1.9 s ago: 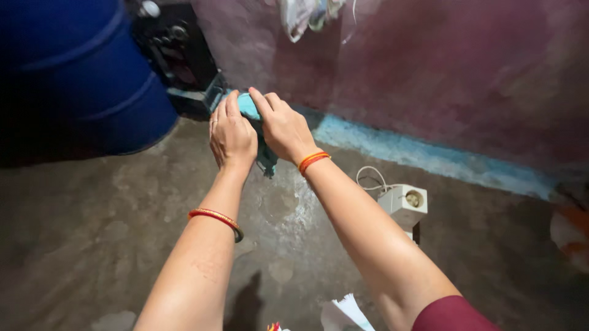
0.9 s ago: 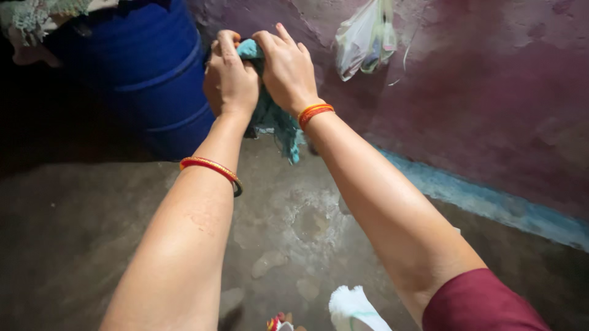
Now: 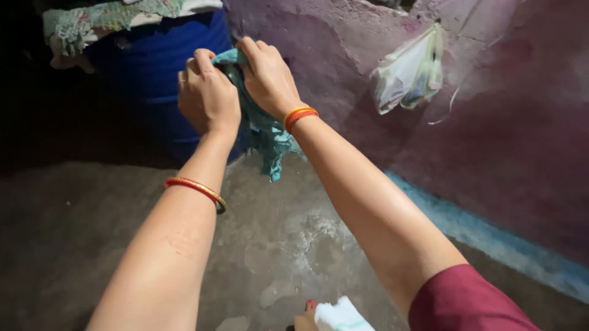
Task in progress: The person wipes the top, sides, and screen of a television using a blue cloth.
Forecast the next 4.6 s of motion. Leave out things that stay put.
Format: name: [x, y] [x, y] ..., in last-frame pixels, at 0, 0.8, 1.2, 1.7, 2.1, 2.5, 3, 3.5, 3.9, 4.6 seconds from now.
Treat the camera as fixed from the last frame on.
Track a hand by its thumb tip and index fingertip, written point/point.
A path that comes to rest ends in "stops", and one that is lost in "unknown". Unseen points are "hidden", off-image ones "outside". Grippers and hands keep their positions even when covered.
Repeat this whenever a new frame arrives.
light blue cloth: [253, 106] [188, 75] [167, 61] [173, 56] [141, 40] [150, 31] [163, 12] [170, 7] outside outside
left hand: [214, 63]/[212, 53] [142, 61]/[138, 58] [123, 59]/[131, 54] [105, 62]/[105, 61] [118, 29]/[142, 28] [115, 12]/[146, 11] outside outside outside outside
right hand: [246, 60]/[240, 46] [209, 39]/[209, 41] [190, 33]/[192, 47] [186, 22]/[199, 37] [134, 12]/[144, 28] [147, 14]/[163, 1] outside outside outside outside

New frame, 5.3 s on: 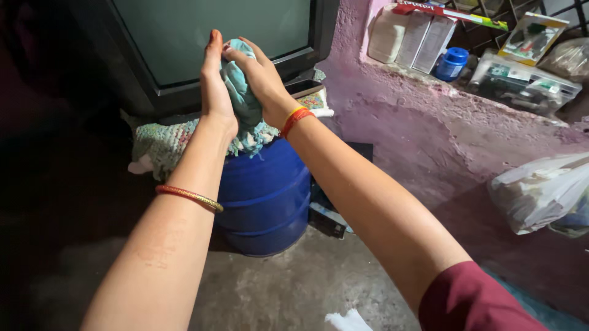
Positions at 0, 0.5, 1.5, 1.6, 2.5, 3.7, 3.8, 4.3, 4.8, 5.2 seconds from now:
light blue cloth: [240, 87] [233, 64] [235, 2] outside outside outside outside outside outside outside
left hand: [209, 37]/[230, 35] [209, 17]/[220, 13] outside outside outside outside outside outside outside outside
right hand: [232, 52]/[236, 42] [227, 39]/[243, 23] outside outside outside outside outside outside outside outside

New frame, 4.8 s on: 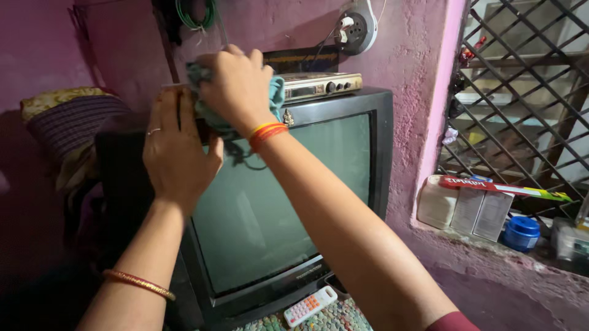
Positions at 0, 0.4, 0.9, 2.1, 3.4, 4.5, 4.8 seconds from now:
light blue cloth: [221, 99] [274, 91] [253, 100] [303, 100] [237, 117] [217, 111] [240, 105]
left hand: [214, 138]/[184, 92] [212, 138]/[186, 93] [212, 132]/[185, 97] [206, 131]/[180, 95] [215, 141]/[185, 95] [156, 109]/[150, 88] [146, 112]/[141, 87]
right hand: [208, 79]/[198, 61] [261, 69]/[262, 50] [240, 101]/[244, 63] [292, 93]/[291, 62] [220, 116]/[202, 82] [200, 110]/[165, 84] [231, 109]/[199, 83]

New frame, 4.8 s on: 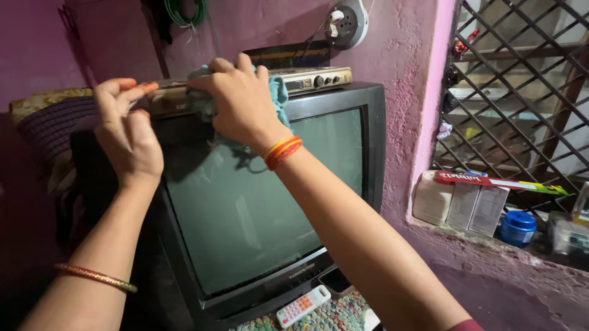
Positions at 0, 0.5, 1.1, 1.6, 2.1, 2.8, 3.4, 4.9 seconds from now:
light blue cloth: [230, 103] [207, 109] [263, 108] [234, 123] [326, 108] [321, 101] [321, 107] [343, 93]
left hand: [135, 112]/[129, 87] [120, 92]/[129, 87] [147, 94]/[158, 94] [168, 90]/[176, 94] [179, 91]/[178, 96] [245, 106]/[234, 83] stops
right hand: [221, 107]/[188, 82] [181, 115]/[153, 96] [264, 129]/[238, 114] [222, 142]/[196, 116] [317, 113]/[310, 86] [307, 104]/[303, 77] [313, 117]/[301, 89] [338, 98]/[331, 65]

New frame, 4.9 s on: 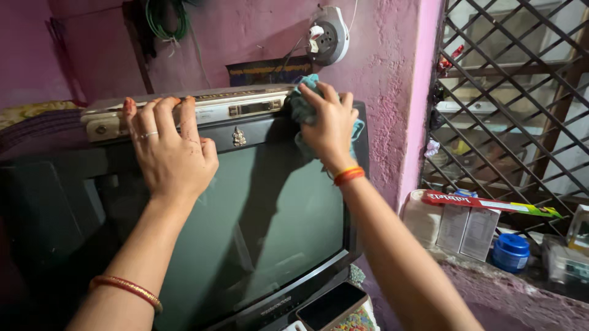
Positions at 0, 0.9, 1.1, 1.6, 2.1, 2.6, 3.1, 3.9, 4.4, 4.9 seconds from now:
light blue cloth: [315, 115] [315, 110] [319, 115] [313, 128] [274, 147] [314, 148] [265, 149] [284, 153] [277, 152] [278, 157]
left hand: [199, 136]/[186, 104] [196, 141]/[184, 102] [197, 141]/[186, 103] [200, 141]/[186, 102] [202, 142]/[190, 100] [195, 144]/[190, 103] [188, 138]/[190, 103] [196, 144]/[188, 100] [211, 154]/[213, 112] [233, 177]/[236, 141]
right hand: [310, 120]/[301, 85] [311, 108]/[302, 77] [316, 106]/[317, 75] [313, 117]/[328, 97] [265, 150]/[267, 118] [310, 139]/[300, 113] [267, 162]/[250, 125] [282, 163]/[263, 128] [270, 169]/[254, 122] [266, 164]/[243, 128]

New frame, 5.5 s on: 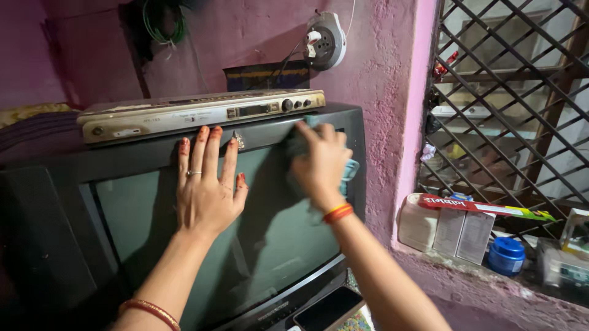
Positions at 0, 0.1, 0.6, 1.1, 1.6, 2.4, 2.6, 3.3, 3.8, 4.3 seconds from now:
light blue cloth: [315, 154] [293, 160] [344, 143] [305, 159] [350, 147] [342, 144] [325, 149] [346, 151] [361, 139] [345, 133]
left hand: [240, 175]/[233, 140] [241, 176]/[232, 141] [246, 171]/[233, 136] [251, 172]/[239, 134] [252, 174]/[237, 134] [249, 174]/[233, 134] [263, 169]/[249, 131] [268, 158]/[255, 132] stops
right hand: [309, 157]/[298, 124] [284, 168]/[267, 133] [337, 144]/[323, 113] [295, 170]/[273, 138] [346, 148]/[343, 118] [338, 148]/[334, 116] [316, 158]/[304, 126] [337, 154]/[334, 123] [359, 135]/[351, 111] [343, 142]/[331, 112]

